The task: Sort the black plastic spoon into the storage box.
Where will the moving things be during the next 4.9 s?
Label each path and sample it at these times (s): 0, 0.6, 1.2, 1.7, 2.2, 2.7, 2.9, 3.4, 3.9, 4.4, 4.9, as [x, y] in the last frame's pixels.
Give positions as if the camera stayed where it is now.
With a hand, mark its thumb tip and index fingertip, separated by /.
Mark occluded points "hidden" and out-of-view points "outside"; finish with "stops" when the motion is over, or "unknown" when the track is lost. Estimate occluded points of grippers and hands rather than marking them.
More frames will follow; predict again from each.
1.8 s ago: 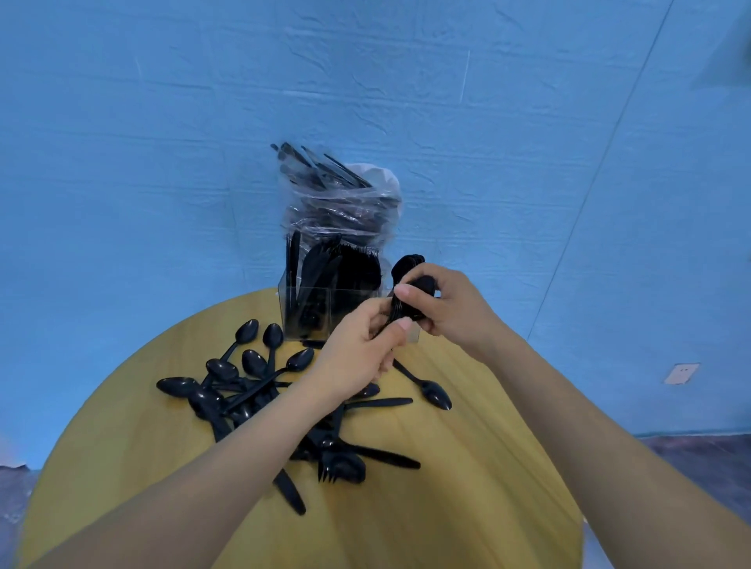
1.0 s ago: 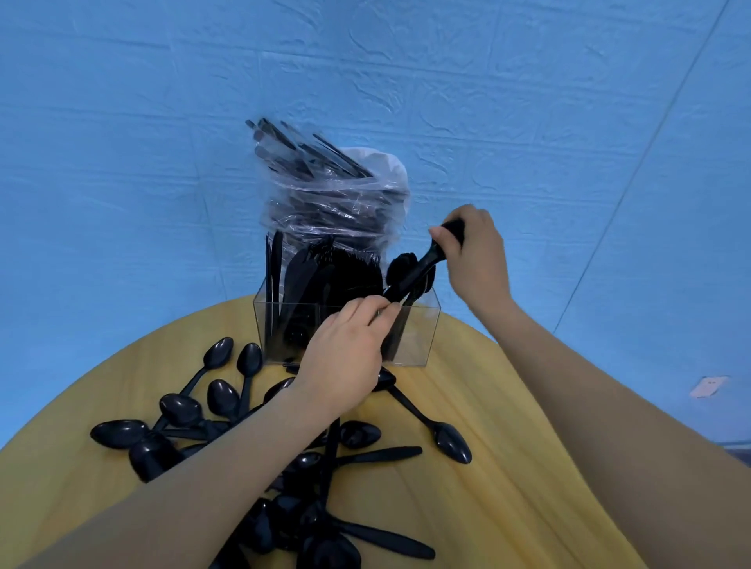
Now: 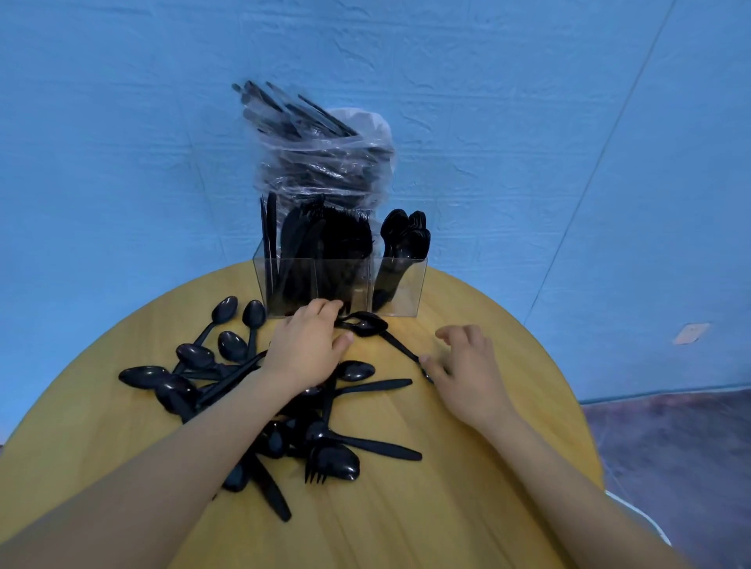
black plastic spoon: [350, 323] [366, 312] [331, 318] [267, 368] [314, 383] [328, 370] [333, 368] [337, 358] [342, 361] [344, 370] [281, 339]
black plastic spoon: [407, 352] [435, 346] [422, 335] [358, 368] [350, 375] [333, 369] [336, 366] [336, 359] [341, 361] [343, 372] hidden
left hand: [351, 325]/[341, 292] [364, 315]/[359, 309] [335, 320]/[339, 336] [271, 379]/[284, 359] [323, 384]/[336, 394] [333, 371]/[352, 385] [338, 371]/[356, 387] [341, 365]/[354, 340] [350, 369]/[364, 334] [351, 370]/[368, 336] [285, 342]/[285, 306]
right hand: [423, 349]/[434, 327] [441, 357]/[445, 340] [433, 343]/[447, 332] [393, 344]/[394, 323] [383, 320]/[363, 330] [367, 329]/[344, 346] [373, 331]/[353, 349] [336, 338]/[357, 325] [369, 333]/[377, 318] [354, 331]/[354, 331] [338, 369]/[351, 335]

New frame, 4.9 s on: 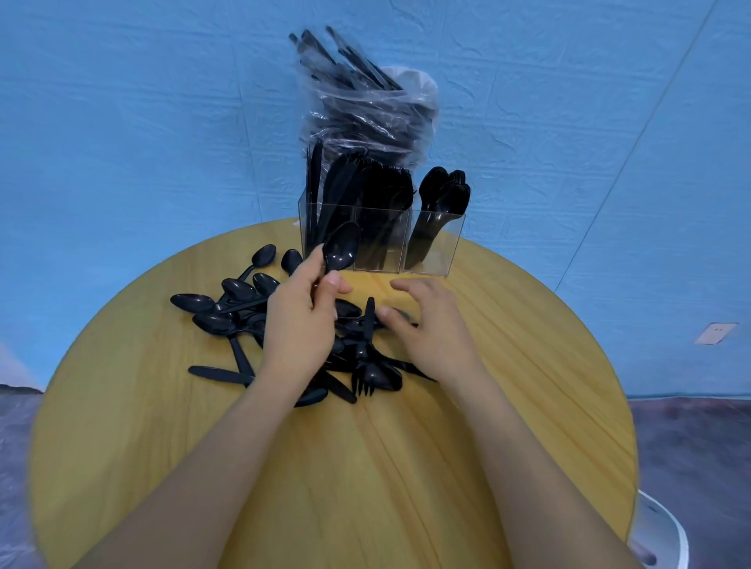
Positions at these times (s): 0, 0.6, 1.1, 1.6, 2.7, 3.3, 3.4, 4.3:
black plastic spoon: [329, 267] [339, 285] [343, 286] [348, 289] [391, 302] [380, 291] [384, 293] [313, 262]
black plastic spoon: [401, 365] [411, 330] [426, 303] [425, 327] [403, 308] [381, 289] [385, 292] hidden
black plastic spoon: hidden hidden hidden [415, 323] [466, 282] [442, 306] [429, 324] [315, 278]
left hand: [332, 270]/[333, 240] [340, 282]/[338, 250] [342, 283]/[338, 252] [347, 286]/[342, 251] [389, 299]/[411, 262] [376, 289]/[398, 261] [383, 291]/[403, 258] [308, 260]/[315, 233]
right hand: [378, 304]/[390, 277] [380, 319]/[390, 303] [422, 284]/[425, 280] [411, 355]/[396, 317] [419, 271]/[429, 268] [452, 250]/[443, 273] [429, 257]/[415, 277] [311, 336]/[315, 310]

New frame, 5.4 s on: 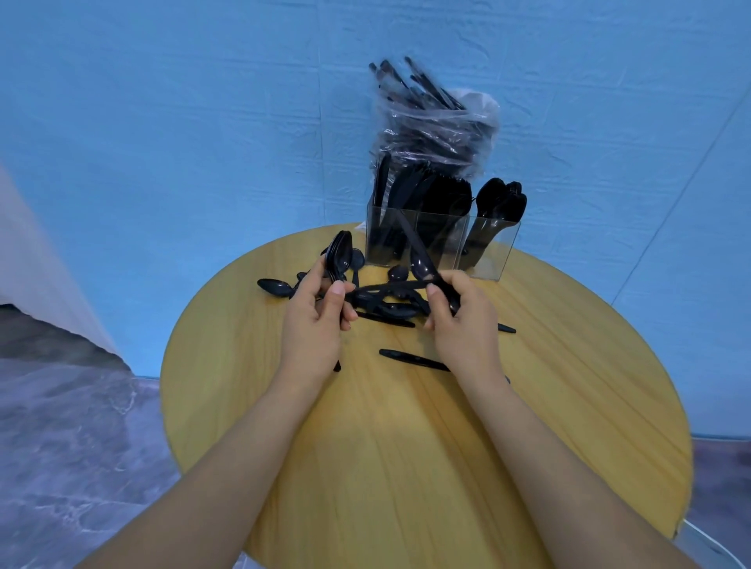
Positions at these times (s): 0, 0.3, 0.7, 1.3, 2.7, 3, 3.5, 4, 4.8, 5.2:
black plastic spoon: [337, 279] [349, 271] [356, 293] [348, 296] [371, 293] [367, 295] [373, 295] [402, 321] [393, 303] [395, 300]
black plastic spoon: [427, 260] [452, 248] [440, 252] [390, 294] [378, 296] [373, 299] [376, 298] hidden hidden hidden
black plastic spoon: [393, 286] [408, 264] [402, 253] hidden [427, 260] [424, 277] [433, 333] [409, 318] [396, 300] hidden
black plastic spoon: [422, 275] [449, 263] [435, 259] [404, 287] [456, 260] [473, 263] [471, 263] [476, 246] [438, 265] [413, 302]
left hand: [336, 281]/[330, 247] [348, 268]/[347, 239] [352, 277]/[355, 268] [343, 272]/[354, 266] [380, 273]/[390, 264] [374, 272]/[385, 260] [382, 277]/[396, 265] [419, 301]/[438, 287] [398, 282]/[417, 270] [401, 282]/[411, 258]
right hand: [434, 283]/[422, 281] [454, 272]/[445, 273] [444, 276]/[435, 271] [411, 306]/[404, 292] [449, 283]/[432, 271] [450, 288]/[457, 288] [465, 291]/[447, 279] [439, 276]/[446, 252] [446, 269]/[437, 241] [411, 277]/[398, 259]

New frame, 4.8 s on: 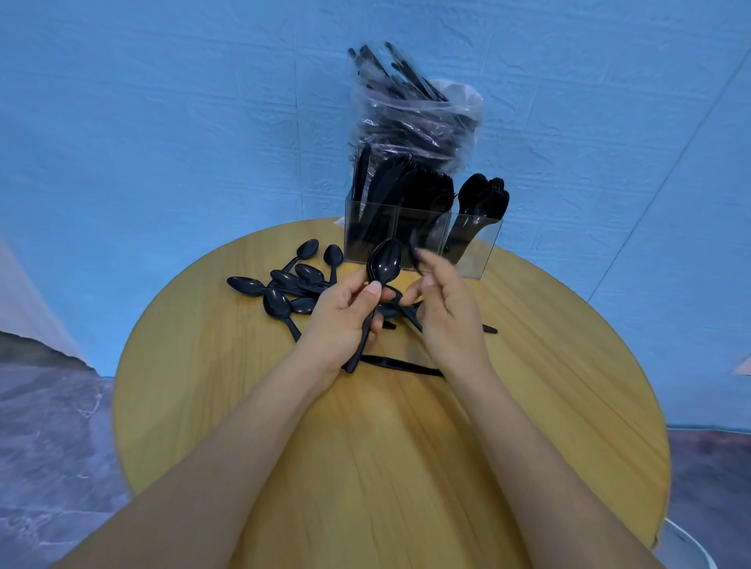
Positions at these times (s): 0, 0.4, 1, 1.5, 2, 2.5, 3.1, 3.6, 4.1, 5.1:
black plastic spoon: [372, 303] [374, 299] [375, 299] [379, 298] [431, 253] [498, 200] [467, 213] [472, 221] [472, 221] hidden
black plastic spoon: [419, 264] [392, 302] [387, 305] [384, 300] hidden hidden hidden hidden hidden hidden
black plastic spoon: hidden hidden hidden hidden hidden hidden hidden hidden [373, 301] [400, 264]
black plastic spoon: hidden hidden hidden hidden hidden hidden hidden hidden [429, 308] [462, 251]
black plastic spoon: hidden hidden hidden hidden [456, 317] [456, 317] [456, 317] [456, 317] [463, 295] [478, 251]
left hand: [377, 282]/[396, 269] [380, 282]/[390, 256] [382, 283]/[386, 254] [391, 279]/[397, 250] [446, 234]/[463, 210] [455, 214]/[461, 199] [436, 244]/[454, 217] [434, 257]/[441, 229] [382, 306]/[382, 271] [358, 268]/[369, 253]
right hand: [427, 269]/[418, 239] [390, 277]/[377, 257] [386, 279]/[376, 265] [390, 275]/[393, 263] [453, 208]/[451, 193] [534, 150]/[536, 154] [479, 166]/[476, 154] [493, 217]/[494, 203] [426, 308]/[420, 283] [480, 272]/[473, 273]

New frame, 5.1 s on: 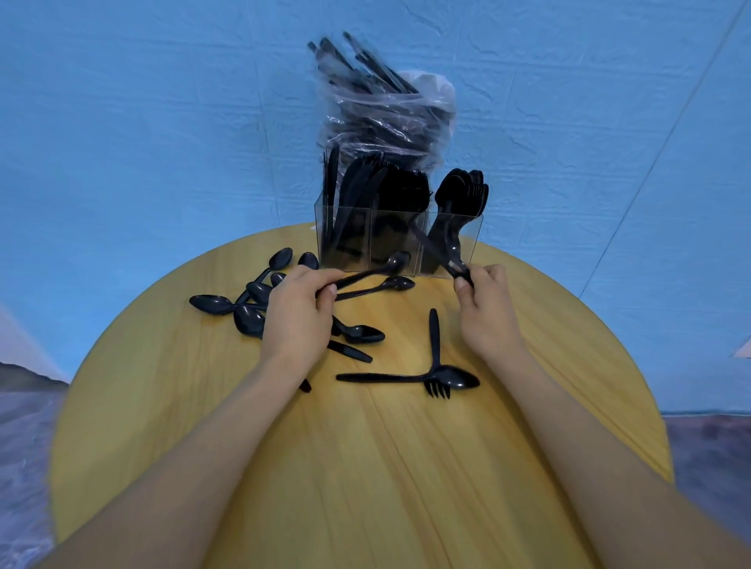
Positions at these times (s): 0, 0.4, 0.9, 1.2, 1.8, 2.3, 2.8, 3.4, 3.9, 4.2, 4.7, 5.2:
black plastic spoon: [373, 271] [379, 279] [387, 301] [376, 290] [373, 278] [363, 274] [368, 295] [383, 274] [334, 281] [334, 281] [369, 324] [340, 287]
black plastic spoon: [440, 252] [426, 233] [400, 241] [389, 261] [387, 294] [367, 271] hidden hidden hidden hidden hidden hidden
black plastic spoon: [456, 252] [464, 248] [422, 256] [438, 256] [413, 249] [418, 256] [384, 297] [385, 271] hidden hidden hidden hidden
black plastic spoon: [347, 332] [347, 332] [347, 332] [347, 332] [347, 332] [347, 332] [347, 332] [347, 332] [350, 368] [355, 341] [374, 324] [343, 284]
left hand: [327, 279]/[339, 261] [349, 288]/[366, 269] [389, 310]/[395, 282] [373, 296]/[382, 269] [366, 284]/[382, 268] [360, 282]/[379, 275] [376, 286]/[394, 268] [376, 293]/[403, 294] [329, 288]/[348, 271] [329, 290]/[348, 277] [367, 315]/[396, 301] [335, 288]/[348, 257]
right hand: [460, 274]/[454, 275] [421, 237]/[438, 263] [403, 270]/[400, 288] [420, 263]/[412, 276] [394, 273]/[403, 302] [427, 251]/[404, 251] [383, 270]/[386, 246] [374, 272]/[397, 237] [351, 371]/[356, 344] [370, 314]/[363, 316] [393, 268]/[425, 258] [406, 262]/[395, 251]

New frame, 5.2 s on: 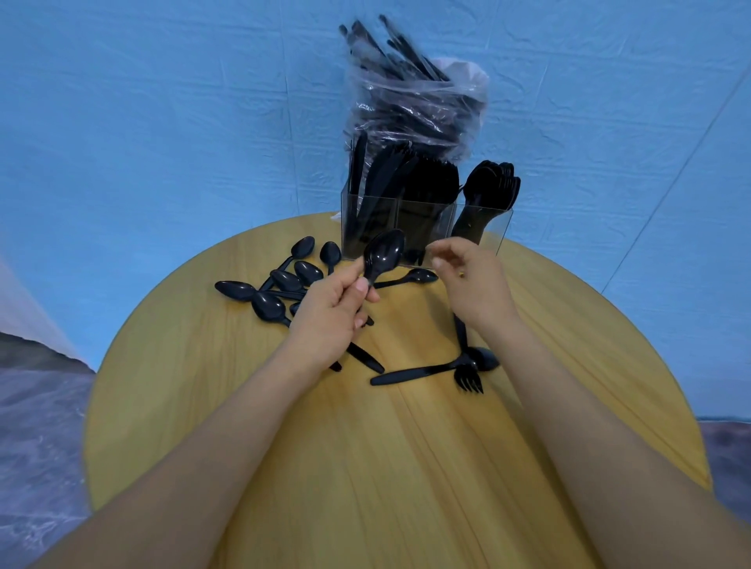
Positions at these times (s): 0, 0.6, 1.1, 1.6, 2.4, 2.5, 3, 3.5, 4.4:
black plastic spoon: [370, 277] [362, 271] [362, 267] [398, 297] [375, 280] [379, 282] [391, 291] [382, 276] [407, 297]
black plastic spoon: [404, 279] [410, 284] [416, 293] [413, 296] [380, 286] hidden hidden hidden hidden
black plastic spoon: [437, 368] [437, 368] [437, 368] [437, 368] [437, 368] [437, 368] [468, 374] [454, 340] [410, 331]
left hand: [365, 278]/[380, 247] [359, 272]/[355, 236] [355, 270]/[354, 236] [396, 292]/[411, 256] [371, 284]/[370, 249] [373, 286]/[375, 250] [388, 295]/[397, 265] [379, 281]/[374, 239] [406, 297]/[420, 255]
right hand: [434, 254]/[423, 243] [428, 289]/[418, 282] [430, 264]/[426, 264] [422, 253]/[444, 248] [455, 329]/[454, 315] [473, 348]/[469, 330] [474, 368]/[477, 348] [472, 281]/[463, 272] [446, 256]/[457, 266]

